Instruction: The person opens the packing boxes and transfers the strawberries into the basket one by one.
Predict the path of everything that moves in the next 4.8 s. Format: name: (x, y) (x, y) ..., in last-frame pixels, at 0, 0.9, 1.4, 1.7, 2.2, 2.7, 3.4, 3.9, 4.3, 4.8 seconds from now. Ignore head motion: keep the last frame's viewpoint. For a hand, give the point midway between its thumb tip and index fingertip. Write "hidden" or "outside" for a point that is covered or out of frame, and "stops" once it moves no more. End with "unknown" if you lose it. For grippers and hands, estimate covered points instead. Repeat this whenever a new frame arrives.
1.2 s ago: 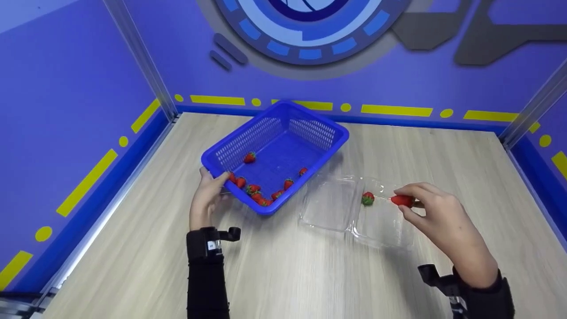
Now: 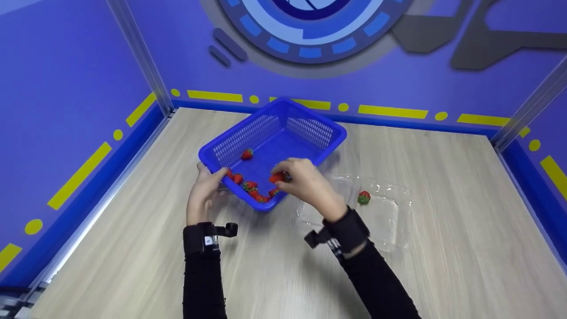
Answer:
red strawberry: (277, 178) (263, 165) (265, 183) stops
right hand: (278, 183) (263, 171) (267, 167) (270, 169) (328, 183) (365, 198) (372, 209) (369, 210) stops

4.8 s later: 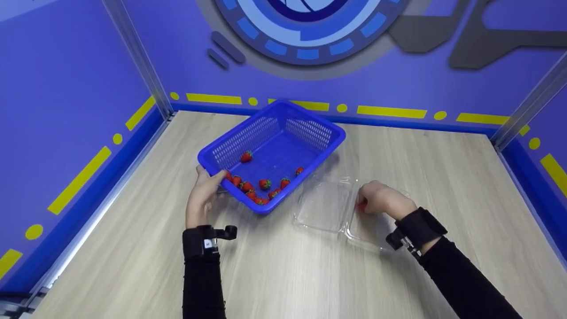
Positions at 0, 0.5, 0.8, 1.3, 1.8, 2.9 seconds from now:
red strawberry: (362, 206) (365, 200) (368, 189) (371, 185) (366, 186) (278, 175)
right hand: (366, 211) (372, 207) (372, 196) (374, 192) (367, 192) (281, 181)

